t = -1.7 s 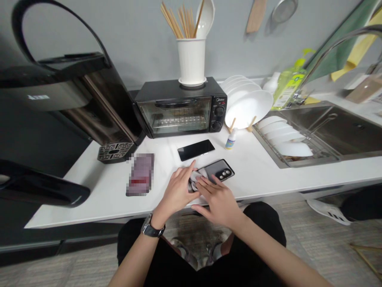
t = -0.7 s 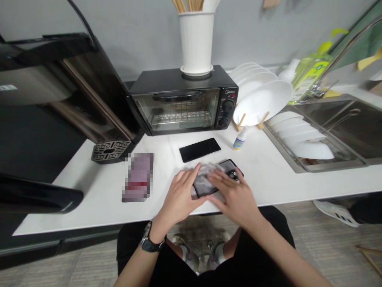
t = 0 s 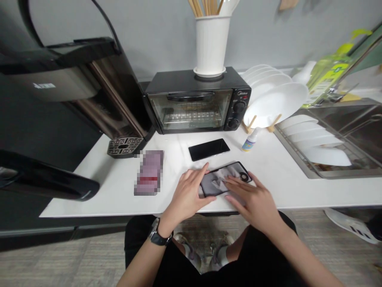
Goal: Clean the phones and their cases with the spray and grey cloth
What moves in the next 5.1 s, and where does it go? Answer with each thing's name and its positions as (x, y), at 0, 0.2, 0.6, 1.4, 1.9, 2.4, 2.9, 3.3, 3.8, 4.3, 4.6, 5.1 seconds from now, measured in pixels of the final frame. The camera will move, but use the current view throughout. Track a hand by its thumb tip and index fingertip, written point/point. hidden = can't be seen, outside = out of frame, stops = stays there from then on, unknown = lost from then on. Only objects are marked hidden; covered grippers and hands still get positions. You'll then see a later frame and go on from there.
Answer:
phone in grey case with black rim: (224, 179) (221, 181) (227, 180) (223, 178) (221, 181) (221, 178) (225, 174) (225, 175) (225, 175) (225, 173) (219, 171) (224, 178)
grey cloth: (223, 178) (232, 172) (216, 181) (210, 178) (219, 171) (232, 166) (209, 180) (214, 173) (219, 172) (209, 181) (228, 171) (248, 161)
left hand: (215, 198)/(211, 163) (215, 199)/(212, 163) (214, 198)/(212, 163) (212, 196)/(208, 163) (213, 197)/(208, 164) (213, 196)/(209, 162) (213, 195)/(208, 162) (213, 195)/(208, 161) (213, 195)/(209, 161) (215, 195)/(208, 160) (206, 186)/(202, 163) (208, 184)/(205, 186)
right hand: (227, 195)/(222, 183) (218, 201)/(222, 178) (215, 202)/(216, 184) (213, 204)/(205, 182) (216, 194)/(212, 177) (218, 187)/(221, 172) (212, 200)/(210, 181) (215, 193)/(213, 179) (214, 191)/(214, 175) (215, 194)/(207, 190) (238, 175)/(233, 177) (259, 171)/(255, 168)

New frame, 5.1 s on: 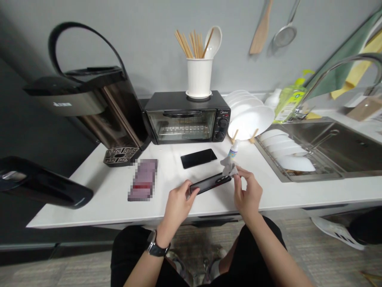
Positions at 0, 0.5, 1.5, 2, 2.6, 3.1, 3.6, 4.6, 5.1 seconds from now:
grey cloth: (229, 167) (194, 184) (217, 175) (192, 189) (192, 181) (220, 170) (190, 184) (205, 177) (196, 182)
left hand: (197, 189)/(195, 190) (188, 196)/(194, 199) (197, 188)/(200, 185) (189, 195)/(193, 201) (188, 196)/(194, 199) (196, 188)/(199, 185) (186, 196)/(192, 199) (194, 188)/(197, 190) (191, 189)/(195, 196)
right hand: (237, 174)/(234, 172) (194, 199)/(184, 188) (210, 180)/(216, 171) (194, 203)/(187, 187) (182, 204)/(181, 184) (210, 179)/(218, 172) (179, 218)/(182, 186) (203, 188)/(207, 173) (196, 198)/(195, 177)

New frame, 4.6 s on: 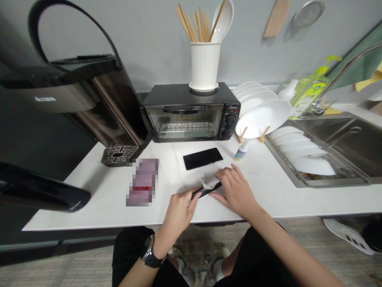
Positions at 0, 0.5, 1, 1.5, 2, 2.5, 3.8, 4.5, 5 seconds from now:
phone in grey case with black rim: (214, 187) (221, 182) (214, 185) (216, 185) (212, 187) (212, 184) (223, 183) (217, 184) (214, 185)
grey cloth: (211, 182) (200, 187) (223, 175) (194, 193) (226, 172) (210, 181) (197, 191) (211, 181) (230, 172)
left hand: (197, 194)/(201, 195) (194, 194)/(198, 202) (199, 192)/(202, 193) (191, 200)/(194, 206) (200, 191)/(201, 194) (197, 194)/(199, 200) (193, 198)/(198, 203) (197, 195)/(200, 198) (200, 192)/(202, 194)
right hand: (208, 194)/(213, 177) (200, 206)/(200, 181) (215, 188)/(223, 169) (180, 224)/(185, 191) (200, 195)/(219, 170) (209, 202)/(212, 172) (175, 234)/(191, 188) (186, 212)/(203, 180) (211, 191)/(219, 174)

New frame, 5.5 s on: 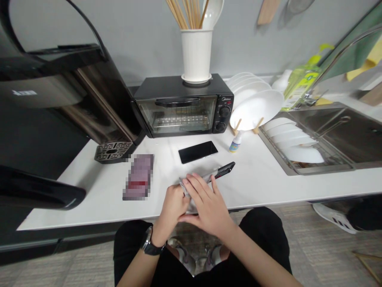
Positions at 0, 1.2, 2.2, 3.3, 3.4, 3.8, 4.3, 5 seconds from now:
grey cloth: (190, 187) (213, 173) (209, 169) (208, 178) (210, 177) (216, 171) (180, 182) (208, 180)
left hand: (186, 191)/(191, 197) (195, 185)/(197, 188) (195, 186)/(200, 183) (186, 190)/(192, 196) (186, 192)/(192, 197) (195, 186)/(197, 184) (188, 191)/(191, 196) (187, 191)/(193, 195)
right hand: (178, 217)/(185, 180) (211, 170)/(214, 171) (213, 166)/(211, 172) (178, 193)/(174, 179) (178, 198)/(174, 178) (219, 165)/(218, 171) (178, 193)/(177, 181) (174, 195)/(170, 177)

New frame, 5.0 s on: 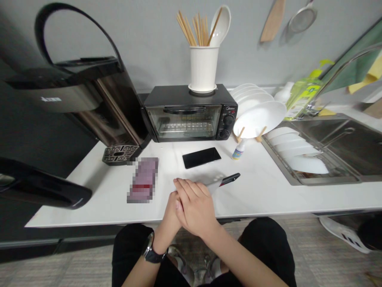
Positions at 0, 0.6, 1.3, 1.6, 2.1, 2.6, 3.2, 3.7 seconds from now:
phone in grey case with black rim: (218, 183) (208, 188) (211, 185) (217, 180) (211, 186) (217, 181) (204, 181) (206, 182)
grey cloth: (212, 186) (210, 178) (222, 178) (210, 177) (222, 173) (182, 190) (251, 189) hidden
left hand: (190, 196)/(196, 200) (198, 190)/(200, 193) (200, 192)/(203, 190) (190, 192)/(193, 201) (198, 192)/(201, 189) (189, 197)/(193, 204) (190, 183)/(186, 185) (206, 178)/(203, 173)
right hand: (178, 198)/(175, 181) (214, 173)/(209, 178) (228, 168)/(225, 177) (190, 185)/(187, 188) (227, 169)/(223, 177) (182, 194)/(180, 185) (266, 177)/(255, 176) unknown

